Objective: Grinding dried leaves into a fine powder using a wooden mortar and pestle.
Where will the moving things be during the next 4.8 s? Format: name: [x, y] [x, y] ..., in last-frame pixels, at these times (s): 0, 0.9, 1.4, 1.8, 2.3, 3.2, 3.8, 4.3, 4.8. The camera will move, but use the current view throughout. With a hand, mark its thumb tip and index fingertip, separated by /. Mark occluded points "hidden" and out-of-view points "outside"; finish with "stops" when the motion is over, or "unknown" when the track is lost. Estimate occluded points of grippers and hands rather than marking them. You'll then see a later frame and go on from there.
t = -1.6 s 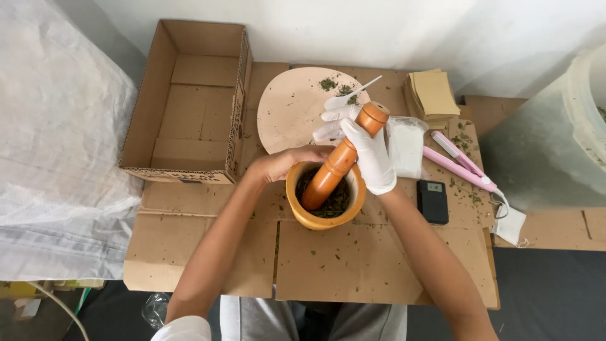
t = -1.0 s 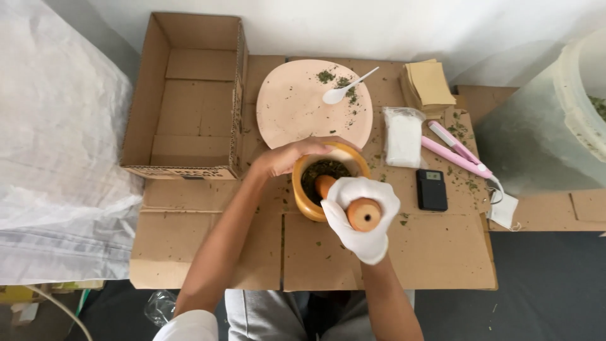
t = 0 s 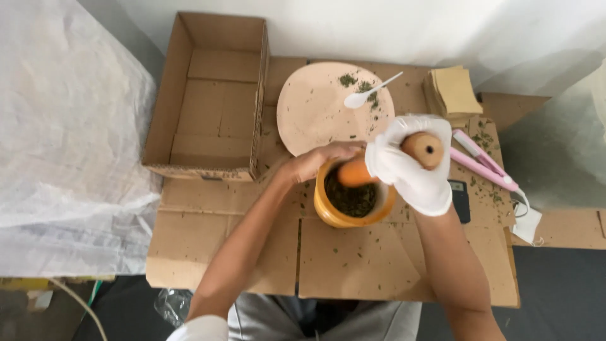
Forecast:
wooden pestle: [388, 162] [378, 177] [391, 184] [370, 168] [373, 162] [374, 149] [373, 157] [391, 149] [383, 155]
left hand: [353, 149]/[371, 146] [359, 143]/[380, 148] [358, 147]/[382, 157] [347, 141]/[362, 150] [354, 147]/[367, 149] [348, 142]/[363, 141] [348, 141]/[363, 146] [354, 145]/[371, 147] [351, 146]/[365, 147]
right hand: [370, 148]/[384, 158] [348, 159]/[358, 172] [427, 165]/[424, 167] [373, 143]/[377, 159] [343, 146]/[357, 154] [368, 133]/[378, 149] [346, 143]/[355, 152] [375, 124]/[382, 135] [361, 132]/[373, 149]

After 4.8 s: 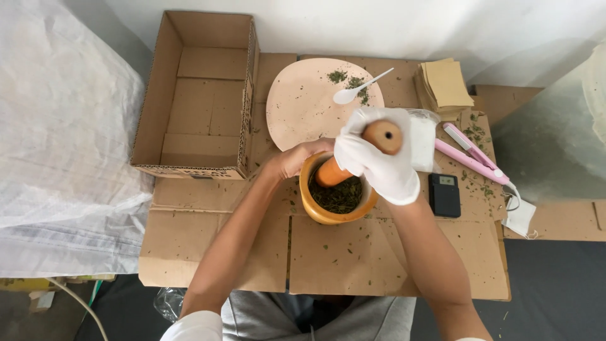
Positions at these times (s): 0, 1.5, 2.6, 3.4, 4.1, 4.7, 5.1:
wooden pestle: [357, 155] [385, 163] [344, 176] [348, 156] [360, 161] [344, 172] [352, 162]
right hand: [334, 134]/[347, 150] [353, 151]/[365, 161] [320, 159]/[327, 157] [334, 121]/[341, 134] [334, 143]/[344, 142] [323, 153]/[336, 162] [331, 137]/[338, 146]

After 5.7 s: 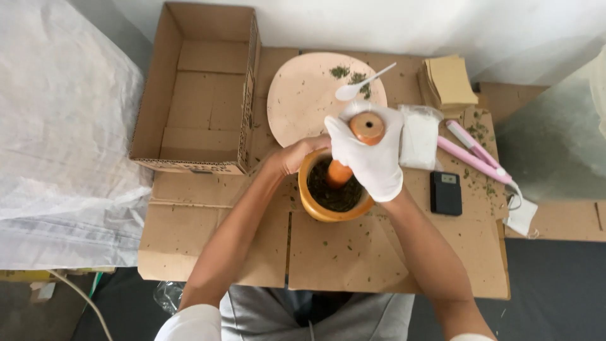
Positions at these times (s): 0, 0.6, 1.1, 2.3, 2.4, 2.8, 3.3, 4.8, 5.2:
wooden pestle: [353, 151] [327, 171] [350, 153] [370, 169] [342, 168] [357, 154] [356, 154] [354, 163] [391, 156]
left hand: [339, 139]/[356, 143] [332, 157]/[343, 151] [334, 152]/[350, 150] [337, 139]/[355, 138] [335, 142]/[354, 150] [342, 142]/[354, 140] [343, 142]/[360, 141] [338, 140]/[354, 148] [344, 136]/[364, 137]
right hand: [327, 116]/[339, 131] [292, 165]/[304, 170] [316, 137]/[328, 146] [339, 137]/[353, 144] [318, 153]/[328, 160] [332, 128]/[344, 138] [332, 128]/[345, 137] [322, 152]/[335, 158] [331, 161]/[340, 152]

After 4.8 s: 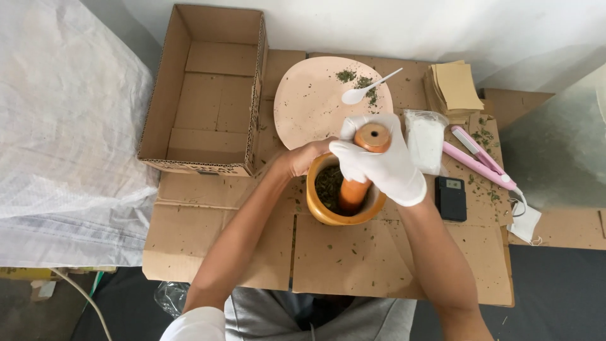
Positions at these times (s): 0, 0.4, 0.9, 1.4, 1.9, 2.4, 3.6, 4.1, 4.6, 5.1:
wooden pestle: [362, 170] [400, 163] [362, 161] [359, 173] [356, 162] [343, 168] [366, 164] [357, 165] [363, 150] [370, 160]
left hand: [344, 146]/[359, 153] [350, 141]/[369, 142] [345, 146]/[363, 147] [344, 146]/[359, 148] [343, 147]/[358, 146] [337, 151]/[345, 158] [344, 140]/[359, 143] [345, 142]/[358, 148] [345, 148]/[360, 149] [349, 142]/[359, 140]
right hand: [330, 157]/[344, 164] [340, 167]/[350, 158] [333, 167]/[340, 162] [328, 178]/[333, 175] [312, 148]/[323, 154] [304, 159]/[321, 169] [334, 151]/[349, 155] [359, 139]/[372, 137] [355, 124]/[361, 126] [336, 139]/[347, 146]

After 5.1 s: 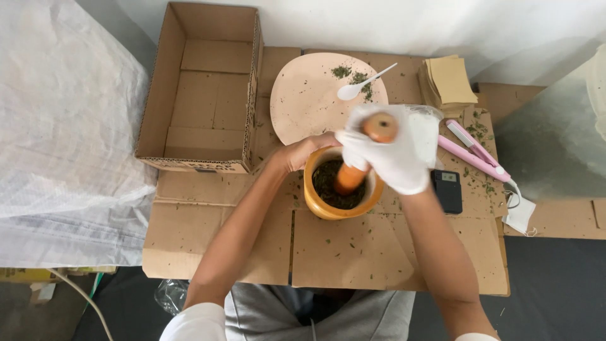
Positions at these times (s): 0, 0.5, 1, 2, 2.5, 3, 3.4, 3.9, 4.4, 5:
wooden pestle: [364, 155] [359, 161] [356, 155] [353, 151] [340, 161] [353, 157] [377, 178] [367, 167] [362, 172] [377, 164]
left hand: [344, 139]/[354, 137] [338, 156]/[353, 152] [345, 144]/[358, 148] [342, 138]/[354, 145] [338, 144]/[349, 147] [343, 142]/[355, 143] [350, 144]/[372, 151] [348, 139]/[369, 146] [346, 137]/[364, 137] [348, 142]/[370, 140]
right hand: [330, 135]/[342, 142] [323, 147]/[337, 155] [334, 125]/[344, 139] [334, 122]/[343, 132] [308, 163]/[325, 166] [327, 156]/[344, 166] [358, 186]/[371, 187] [355, 160]/[360, 164] [348, 153]/[362, 166] [354, 152]/[362, 160]

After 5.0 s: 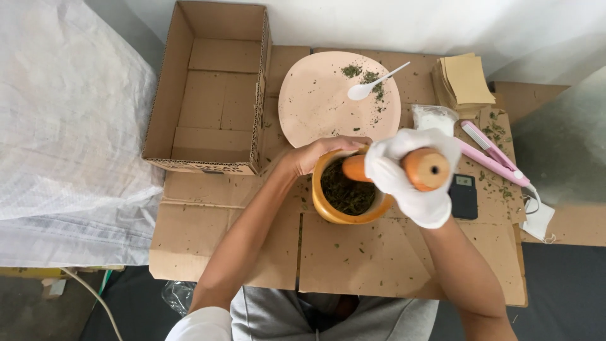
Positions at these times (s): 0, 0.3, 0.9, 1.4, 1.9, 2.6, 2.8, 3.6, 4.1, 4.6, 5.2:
wooden pestle: [392, 169] [385, 158] [392, 176] [369, 162] [377, 155] [369, 161] [374, 160] [403, 163] [375, 160] [402, 169] [391, 151]
left hand: [360, 143]/[382, 141] [355, 139]/[374, 138] [354, 138]/[371, 137] [358, 143]/[372, 141] [352, 139]/[366, 138] [353, 143]/[368, 140] [354, 140]/[367, 139] [365, 142]/[382, 143] [357, 171]/[373, 156] [359, 139]/[378, 143] [361, 141]/[381, 144]
right hand: [368, 155]/[376, 164] [368, 141]/[378, 152] [362, 147]/[377, 160] [350, 140]/[362, 153] [354, 130]/[366, 140] [345, 143]/[352, 156] [349, 146]/[356, 159] [382, 143]/[394, 156] [345, 136]/[361, 150] [372, 139]/[391, 152] [387, 112]/[395, 133]

